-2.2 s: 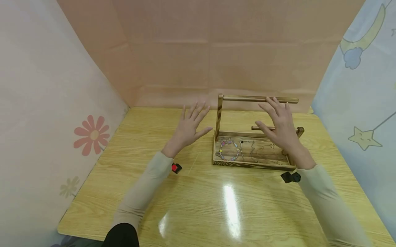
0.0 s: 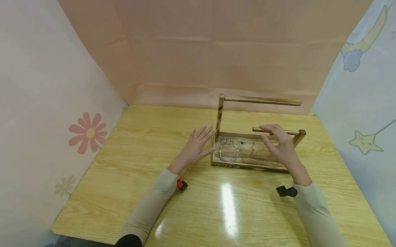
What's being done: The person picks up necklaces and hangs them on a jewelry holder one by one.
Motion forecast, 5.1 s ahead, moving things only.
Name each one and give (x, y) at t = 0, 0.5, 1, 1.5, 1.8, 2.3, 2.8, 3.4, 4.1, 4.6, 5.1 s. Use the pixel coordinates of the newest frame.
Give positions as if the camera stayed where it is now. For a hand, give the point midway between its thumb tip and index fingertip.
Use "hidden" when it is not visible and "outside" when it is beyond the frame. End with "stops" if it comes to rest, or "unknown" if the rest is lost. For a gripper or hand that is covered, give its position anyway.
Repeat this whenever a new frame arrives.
left hand: (219, 141) (219, 142) (221, 146) (222, 152) stops
right hand: (266, 132) (267, 138) (265, 141) (260, 146) (260, 149) (260, 152) (261, 157) (263, 160) (265, 161) stops

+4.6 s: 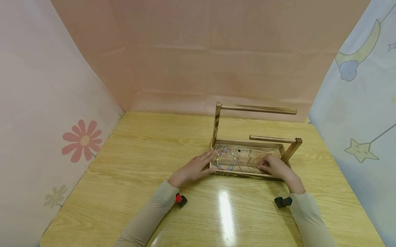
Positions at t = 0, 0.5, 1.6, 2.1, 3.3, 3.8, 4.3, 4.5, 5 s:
thin gold necklace with a small charm: (262, 159) (262, 159) (261, 159) (258, 159) (254, 158) (253, 158) (250, 157) (249, 156) (247, 152)
right hand: (264, 169) (265, 170) (267, 161) (264, 162) (261, 155) (260, 155) (258, 151) (258, 148) (255, 142)

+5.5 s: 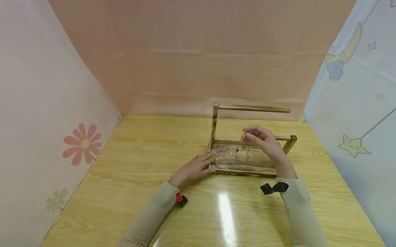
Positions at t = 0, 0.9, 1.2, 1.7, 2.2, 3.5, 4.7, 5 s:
thin gold necklace with a small charm: (243, 145) (243, 136) (242, 134) (243, 131) (243, 129) (253, 127) (261, 126) (263, 126)
right hand: (251, 134) (250, 125) (251, 121) (251, 118) (253, 115) (262, 112) (272, 112) (274, 111)

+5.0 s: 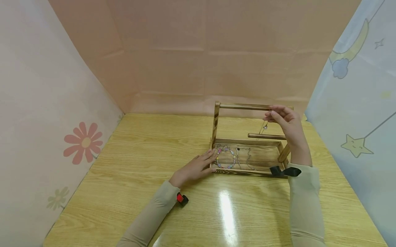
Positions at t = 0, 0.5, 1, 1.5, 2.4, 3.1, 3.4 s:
thin gold necklace with a small charm: (265, 126) (269, 126) (272, 126) (275, 126) hidden (289, 122) (290, 122)
right hand: (276, 110) (281, 111) (286, 111) (289, 111) unknown

